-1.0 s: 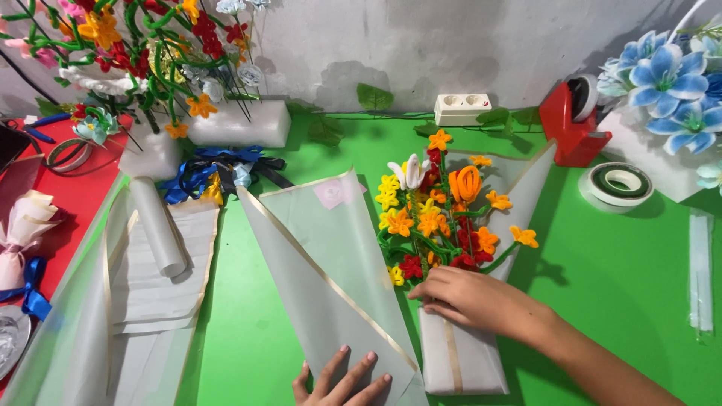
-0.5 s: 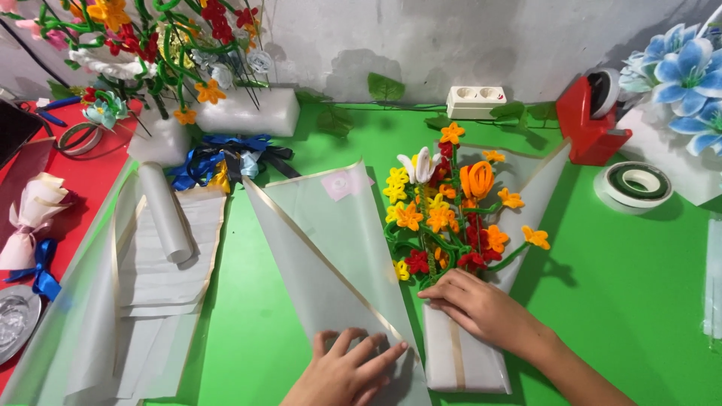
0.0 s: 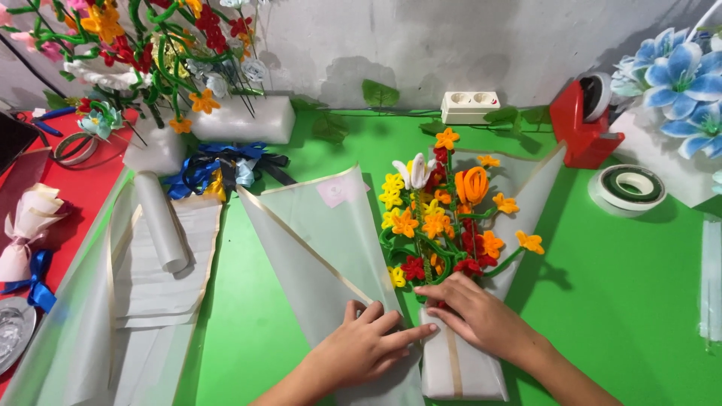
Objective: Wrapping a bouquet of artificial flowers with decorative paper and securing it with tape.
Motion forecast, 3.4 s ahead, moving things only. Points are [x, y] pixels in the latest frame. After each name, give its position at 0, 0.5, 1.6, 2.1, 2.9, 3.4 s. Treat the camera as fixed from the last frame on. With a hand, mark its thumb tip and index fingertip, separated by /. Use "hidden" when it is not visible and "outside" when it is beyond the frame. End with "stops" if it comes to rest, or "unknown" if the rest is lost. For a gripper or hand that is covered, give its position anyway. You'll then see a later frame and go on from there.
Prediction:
folded translucent gold-edged wrapping sheet: [327, 271] [327, 263] [325, 258] stops
right hand: [431, 316]/[415, 289] [436, 314]/[416, 286] [438, 315]/[417, 293] [439, 316]/[418, 294] [444, 321]/[427, 293] outside

